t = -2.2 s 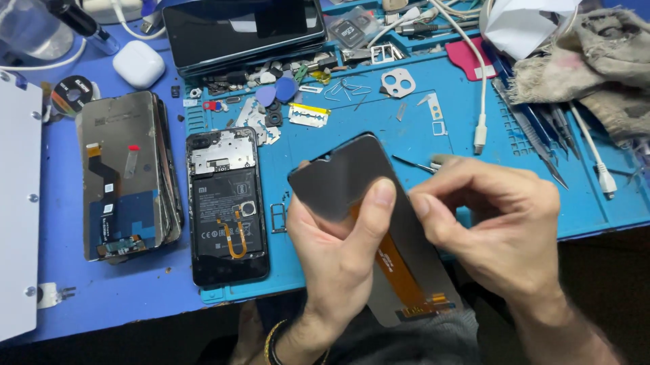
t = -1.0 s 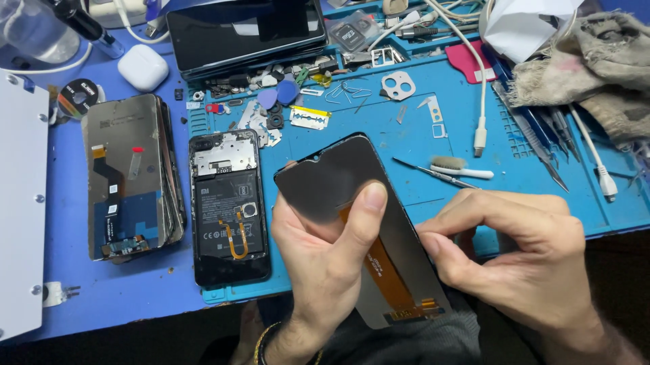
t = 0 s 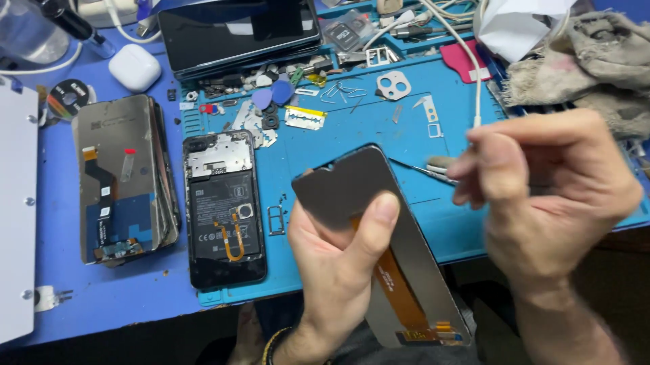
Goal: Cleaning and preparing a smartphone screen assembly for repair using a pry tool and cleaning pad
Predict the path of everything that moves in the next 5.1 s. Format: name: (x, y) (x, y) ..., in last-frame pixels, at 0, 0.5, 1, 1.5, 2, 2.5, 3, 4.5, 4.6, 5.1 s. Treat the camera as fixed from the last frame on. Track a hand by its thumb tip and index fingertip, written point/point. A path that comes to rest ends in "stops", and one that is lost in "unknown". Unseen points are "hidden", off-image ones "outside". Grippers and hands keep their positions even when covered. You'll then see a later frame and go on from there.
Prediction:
phone screen assembly with orange flex cable: (381, 246) (380, 245) (390, 252) (385, 245) (394, 253) (391, 249) (374, 240) (395, 259) (389, 256) (396, 259)
left hand: (393, 204)/(370, 182) (395, 204)/(369, 187) (413, 214)/(382, 196) (405, 208)/(377, 189) (416, 216)/(389, 200) (416, 214)/(384, 200) (406, 208)/(382, 200) (431, 228)/(420, 211) (426, 226)/(407, 209) (429, 226)/(410, 208)
right hand: (481, 132)/(478, 136) (434, 227)/(435, 224) (432, 203)/(440, 205) (438, 225)/(438, 217) (458, 143)/(452, 147) (436, 190)/(438, 196) (427, 198)/(435, 205) (448, 201)/(458, 212) (444, 210)/(455, 220) (447, 213)/(462, 220)

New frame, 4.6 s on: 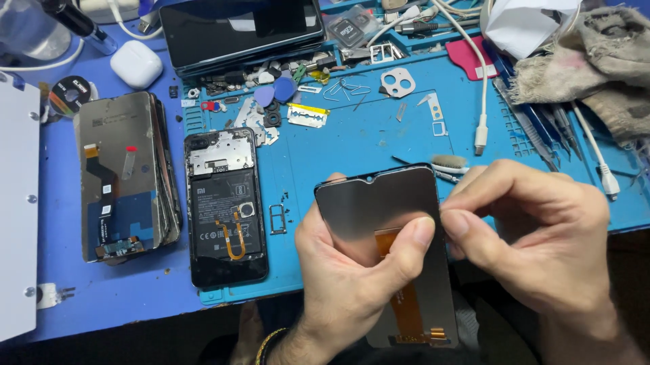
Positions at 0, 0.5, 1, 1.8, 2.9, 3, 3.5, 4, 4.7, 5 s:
phone screen assembly with orange flex cable: (390, 258) (397, 260) (370, 222) (351, 226) (352, 215) stops
thin metal pry tool: (447, 177) (447, 177) (447, 177) (611, 231) (483, 227) (482, 227) (473, 236) (473, 236) (479, 239) (469, 241)
left hand: (427, 228)/(408, 210) (430, 227)/(411, 208) (354, 171)/(336, 145) (352, 180)/(345, 158) (342, 197)/(354, 195) (343, 196)/(353, 197) (347, 191)/(349, 198) (347, 188)/(349, 199) (347, 188)/(345, 196) (343, 187)/(335, 204)
right hand: (446, 210)/(458, 221) (450, 214)/(464, 221) (485, 193)/(482, 169) (599, 242)/(582, 247) (443, 223)/(481, 224) (445, 221)/(483, 226) (442, 222)/(457, 243) (446, 230)/(470, 247) (453, 234)/(482, 239) (440, 229)/(460, 242)

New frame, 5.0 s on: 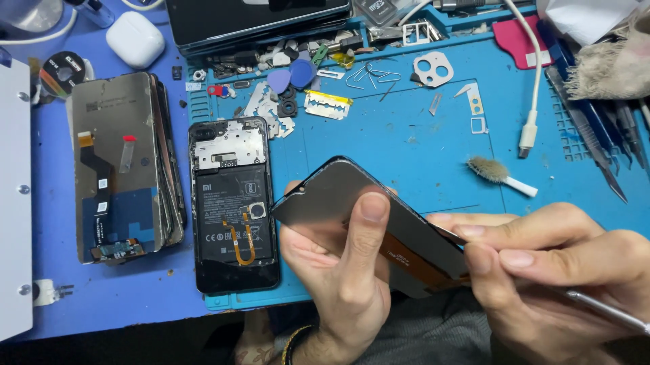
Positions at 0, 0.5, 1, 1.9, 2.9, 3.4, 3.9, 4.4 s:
thin metal pry tool: (554, 287) (551, 282) (562, 279) (576, 267) (562, 267) (573, 267) (557, 259) (568, 272)
right hand: (480, 242)/(508, 263) (477, 251)/(492, 259) (486, 245)/(519, 256) (492, 246)/(541, 248) (482, 245)/(531, 248) (492, 244)/(541, 244) (479, 241)/(520, 244) (483, 244)/(534, 253)

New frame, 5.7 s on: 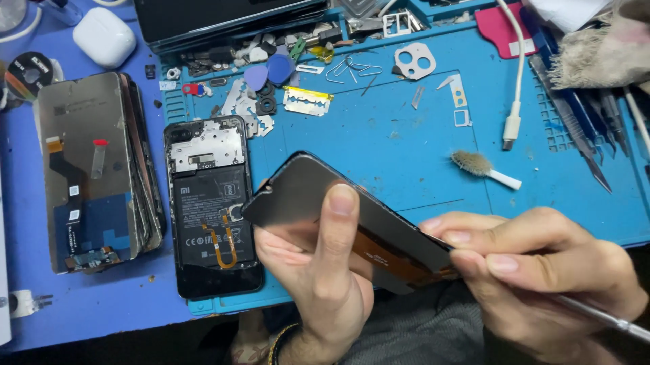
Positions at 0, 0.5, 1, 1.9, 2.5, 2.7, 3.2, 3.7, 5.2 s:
thin metal pry tool: (548, 294) (535, 291) (550, 300) (571, 302) (537, 304) (550, 320) (534, 300) (529, 315) (559, 287)
left hand: (338, 186)/(337, 213) (331, 185)/(336, 223) (326, 185)/(326, 211) (334, 185)/(330, 235) (338, 187)/(336, 221) (330, 187)/(333, 219) (336, 187)/(333, 216) (331, 189)/(333, 225) (333, 192)/(331, 204)
right hand: (468, 263)/(490, 266) (441, 257)/(460, 262) (463, 265)/(487, 263) (495, 263)/(529, 272) (456, 274)/(478, 270) (475, 283)/(490, 276) (457, 287)/(473, 262) (474, 307)/(472, 270) (481, 256)/(511, 266)

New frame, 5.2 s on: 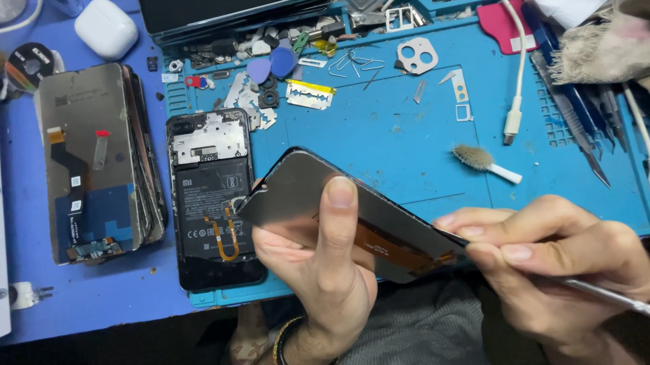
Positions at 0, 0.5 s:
thin metal pry tool: (557, 278) (549, 260)

